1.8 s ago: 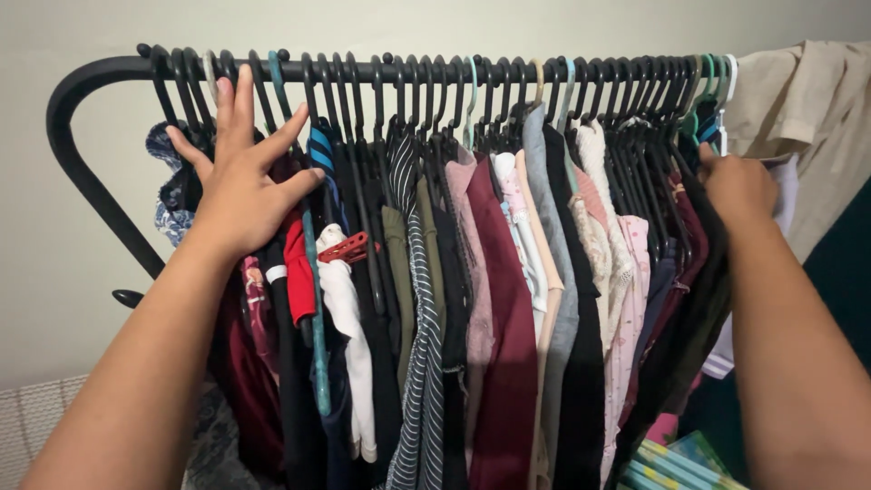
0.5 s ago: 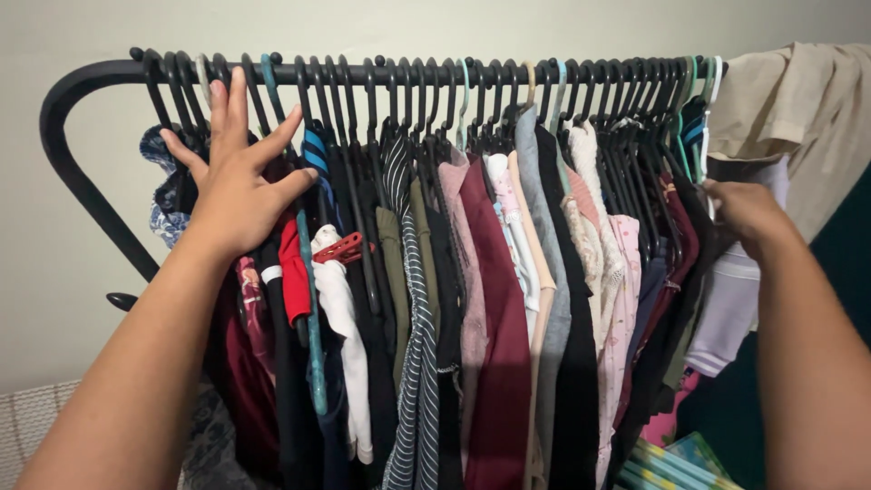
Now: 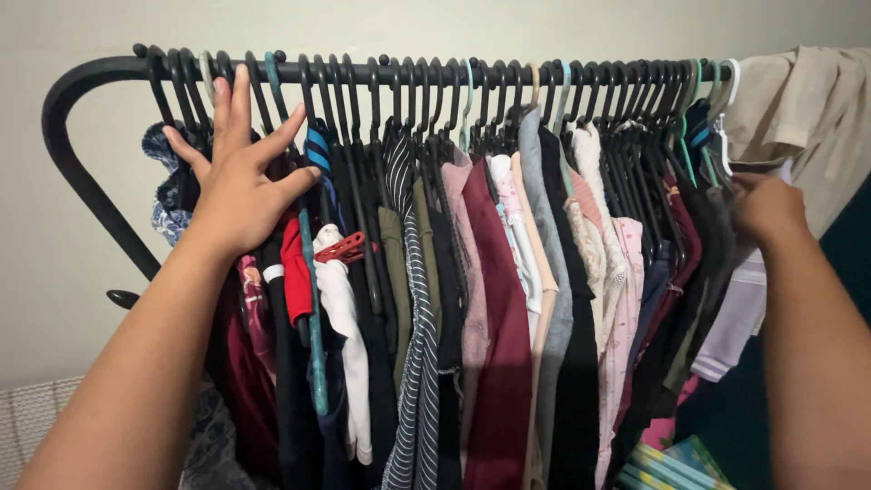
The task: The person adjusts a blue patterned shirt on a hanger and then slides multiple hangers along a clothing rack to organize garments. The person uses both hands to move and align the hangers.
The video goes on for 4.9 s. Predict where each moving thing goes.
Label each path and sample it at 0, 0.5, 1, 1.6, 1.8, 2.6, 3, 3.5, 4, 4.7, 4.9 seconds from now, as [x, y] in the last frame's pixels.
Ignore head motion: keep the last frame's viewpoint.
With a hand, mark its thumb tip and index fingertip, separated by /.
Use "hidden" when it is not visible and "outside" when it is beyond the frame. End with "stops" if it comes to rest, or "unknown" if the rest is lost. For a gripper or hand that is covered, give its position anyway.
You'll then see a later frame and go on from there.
lavender garment on white hanger: [738, 293] [743, 312] [725, 287] [728, 240] stops
bunch of striped and dark garments on hangers: [421, 293] [421, 293] [421, 293] [421, 293] [421, 293] [421, 293] [429, 294] [446, 299] [446, 302] [448, 336] [435, 334]
bunch of red, white and dark garments on hangers: [302, 286] [304, 287] [304, 287] [300, 299] [299, 301] [307, 321] [310, 320] [320, 325] [333, 329] [322, 339] [322, 333]
left hand: [315, 172]/[304, 114] [316, 170]/[305, 113] [315, 170]/[305, 111] [313, 170]/[299, 105] [317, 161]/[303, 103] [348, 206]/[358, 183] [373, 232]/[353, 184] [326, 241]/[336, 203] [364, 239]/[324, 199] [342, 260]/[313, 221] [345, 264]/[317, 234]
right hand: [739, 191]/[735, 182] [724, 179]/[733, 181] [692, 152]/[704, 141] [602, 190]/[630, 167] [599, 188]/[628, 166] [467, 219]/[480, 161] [451, 257]/[442, 202] [463, 244]/[451, 195] [458, 244]/[447, 194] [402, 242]/[398, 235] [347, 220]/[388, 232]

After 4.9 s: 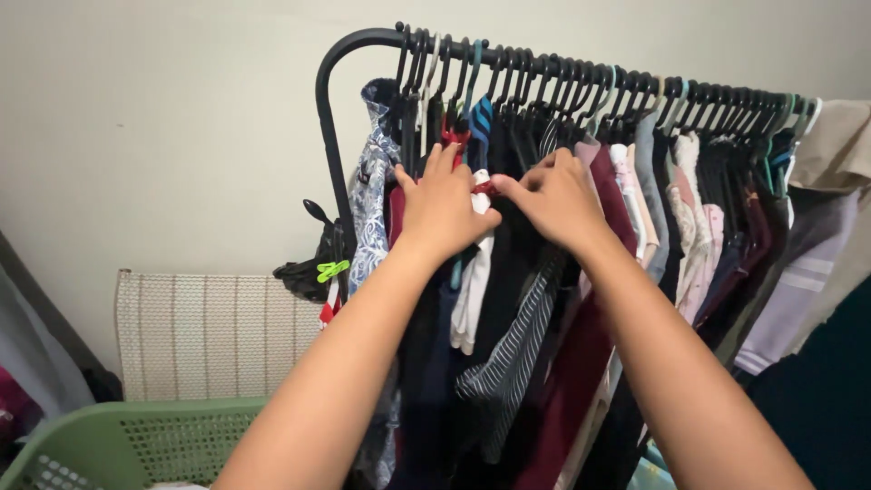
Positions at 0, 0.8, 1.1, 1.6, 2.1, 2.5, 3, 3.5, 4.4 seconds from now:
blue patterned shirt on hanger: [370, 238] [370, 238] [370, 238] [382, 276] [386, 272] [389, 278] [389, 283] [385, 282] [384, 292]
bunch of red, white and dark garments on hangers: [449, 272] [447, 265] [457, 249] [460, 247] [460, 258] stops
left hand: [488, 217]/[468, 189] [499, 211]/[474, 178] [449, 166]/[446, 138] [441, 152]/[419, 129] [413, 163]/[402, 137] [422, 147]/[400, 134] [416, 154]/[404, 137] [418, 154]/[406, 126] [417, 178]/[425, 152]
right hand: [498, 181]/[521, 200] [474, 166]/[504, 188] [524, 151]/[541, 147] [520, 167]/[532, 154] [515, 171]/[531, 154] [516, 176]/[529, 157] [515, 182]/[533, 161] [519, 181]/[531, 161] [531, 193]/[526, 178]

